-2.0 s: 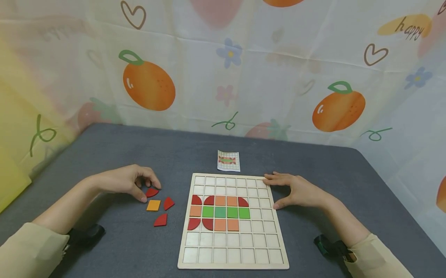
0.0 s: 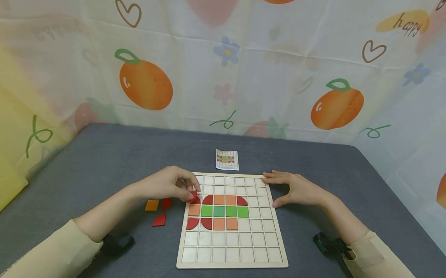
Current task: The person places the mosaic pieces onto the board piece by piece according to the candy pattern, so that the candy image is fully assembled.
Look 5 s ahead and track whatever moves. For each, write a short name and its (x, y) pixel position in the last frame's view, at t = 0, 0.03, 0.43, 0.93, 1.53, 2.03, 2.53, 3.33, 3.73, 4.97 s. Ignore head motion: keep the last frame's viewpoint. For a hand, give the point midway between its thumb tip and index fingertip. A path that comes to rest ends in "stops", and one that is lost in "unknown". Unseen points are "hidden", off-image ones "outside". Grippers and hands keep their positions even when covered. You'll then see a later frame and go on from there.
red quarter-circle tile: (193, 196) (195, 197) (214, 204) (229, 212) (244, 221) stops
left hand: (192, 195) (194, 195) (212, 199) (227, 209) (241, 217) (240, 220) (239, 223) (211, 190) (179, 182) (149, 205)

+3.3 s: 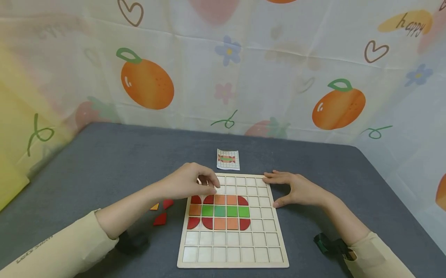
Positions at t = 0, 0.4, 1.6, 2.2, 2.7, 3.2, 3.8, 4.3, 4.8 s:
orange square tile: (155, 207) (155, 207) (154, 204) (153, 203) (163, 195) (183, 202) (214, 203) (236, 210) (256, 211)
left hand: (212, 190) (180, 182) (150, 205) (150, 202) (161, 193) (181, 199) (211, 200) (232, 206) (250, 206)

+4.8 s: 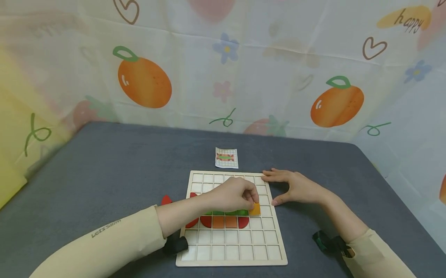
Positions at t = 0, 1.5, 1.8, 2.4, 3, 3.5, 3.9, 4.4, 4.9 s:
red quarter-circle tile: (166, 200) (166, 200) (166, 200) (166, 200) (166, 200) (166, 201) (164, 200) (172, 194) (197, 184)
left hand: (249, 204) (249, 190) (219, 185) (163, 194) (164, 199) (164, 202) (161, 200) (170, 190) (195, 181)

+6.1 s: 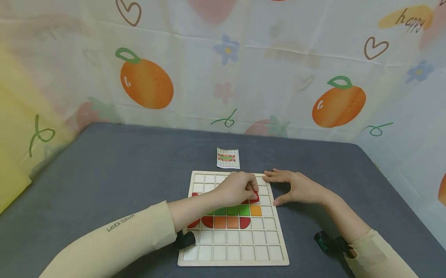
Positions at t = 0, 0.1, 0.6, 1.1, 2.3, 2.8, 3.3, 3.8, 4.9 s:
red quarter-circle tile: (161, 219) (161, 219) (161, 219) (161, 219) (161, 219) (161, 219) (160, 219) (160, 217) (174, 201)
left hand: (252, 194) (252, 195) (254, 196) (254, 199) (181, 190) (163, 214) (160, 220) (158, 220) (171, 204)

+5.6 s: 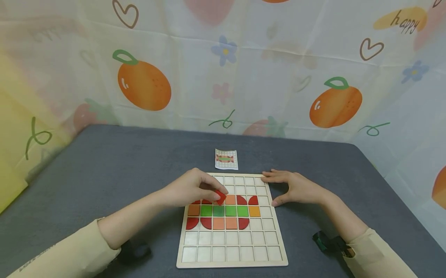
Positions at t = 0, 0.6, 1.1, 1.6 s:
red quarter-circle tile: (220, 198) (256, 202) (257, 222) (258, 223)
left hand: (219, 196) (252, 202) (254, 222) (253, 224)

